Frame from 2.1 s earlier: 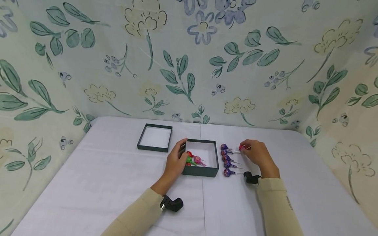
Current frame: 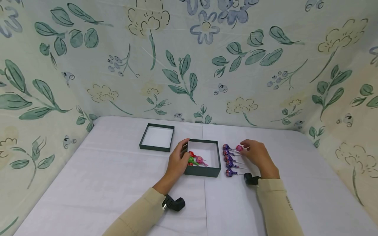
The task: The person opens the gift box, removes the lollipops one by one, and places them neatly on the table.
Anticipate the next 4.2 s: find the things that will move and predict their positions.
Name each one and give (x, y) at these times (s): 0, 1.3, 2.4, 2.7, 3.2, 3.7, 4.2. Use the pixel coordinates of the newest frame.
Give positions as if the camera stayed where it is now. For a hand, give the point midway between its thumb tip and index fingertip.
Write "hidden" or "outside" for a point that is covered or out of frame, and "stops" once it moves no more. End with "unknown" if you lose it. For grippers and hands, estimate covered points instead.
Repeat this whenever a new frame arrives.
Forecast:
right hand: (244, 149) (233, 140) (209, 148) (204, 152) (201, 158) (201, 160) (201, 161)

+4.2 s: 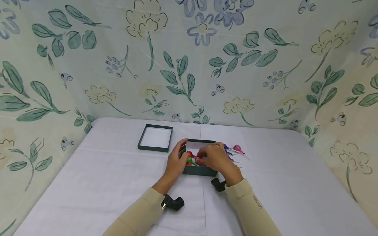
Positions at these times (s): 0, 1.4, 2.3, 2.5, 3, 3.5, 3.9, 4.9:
pink lollipop: (198, 159) (200, 150) (210, 143) (214, 141) (223, 141) (231, 143) (233, 145) (237, 149)
right hand: (200, 161) (200, 150) (213, 142) (215, 142) (225, 142) (233, 143) (236, 146) (240, 149)

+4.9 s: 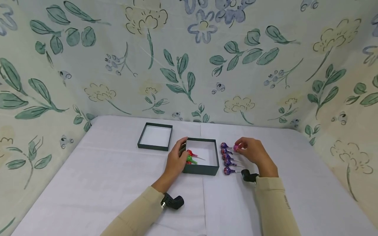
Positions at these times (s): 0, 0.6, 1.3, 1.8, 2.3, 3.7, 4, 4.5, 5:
right hand: (240, 148) (238, 150) (240, 151) (240, 149) (236, 146) (209, 147) (200, 149) (195, 151) (192, 150)

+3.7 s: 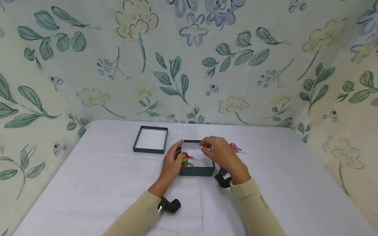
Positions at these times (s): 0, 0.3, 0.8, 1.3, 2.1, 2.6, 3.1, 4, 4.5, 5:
green lollipop: (185, 161) (185, 161) (185, 161) (185, 161) (185, 161) (185, 161) (185, 162) (186, 161) (187, 157) (191, 149)
right hand: (204, 148) (195, 151) (190, 153) (187, 152) (188, 155) (188, 155) (187, 158) (187, 159) (187, 156) (191, 150)

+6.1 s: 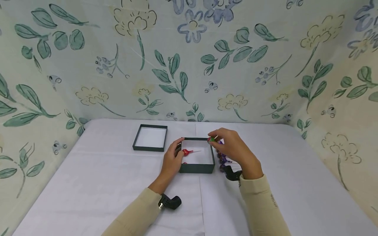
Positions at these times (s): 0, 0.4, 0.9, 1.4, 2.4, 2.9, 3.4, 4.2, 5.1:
green lollipop: (213, 140) (220, 140) (228, 141) (232, 143) (236, 149) (236, 153) stops
right hand: (212, 142) (219, 141) (227, 143) (232, 145) (238, 150) (237, 155) (236, 156) (237, 152) (229, 147)

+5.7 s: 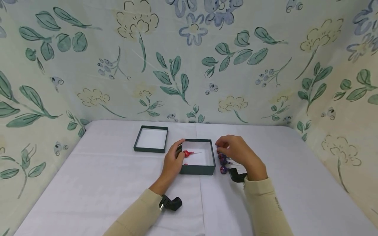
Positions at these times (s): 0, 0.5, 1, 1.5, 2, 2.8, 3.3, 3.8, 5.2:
right hand: (220, 149) (209, 149) (204, 149) (194, 152) (189, 154) stops

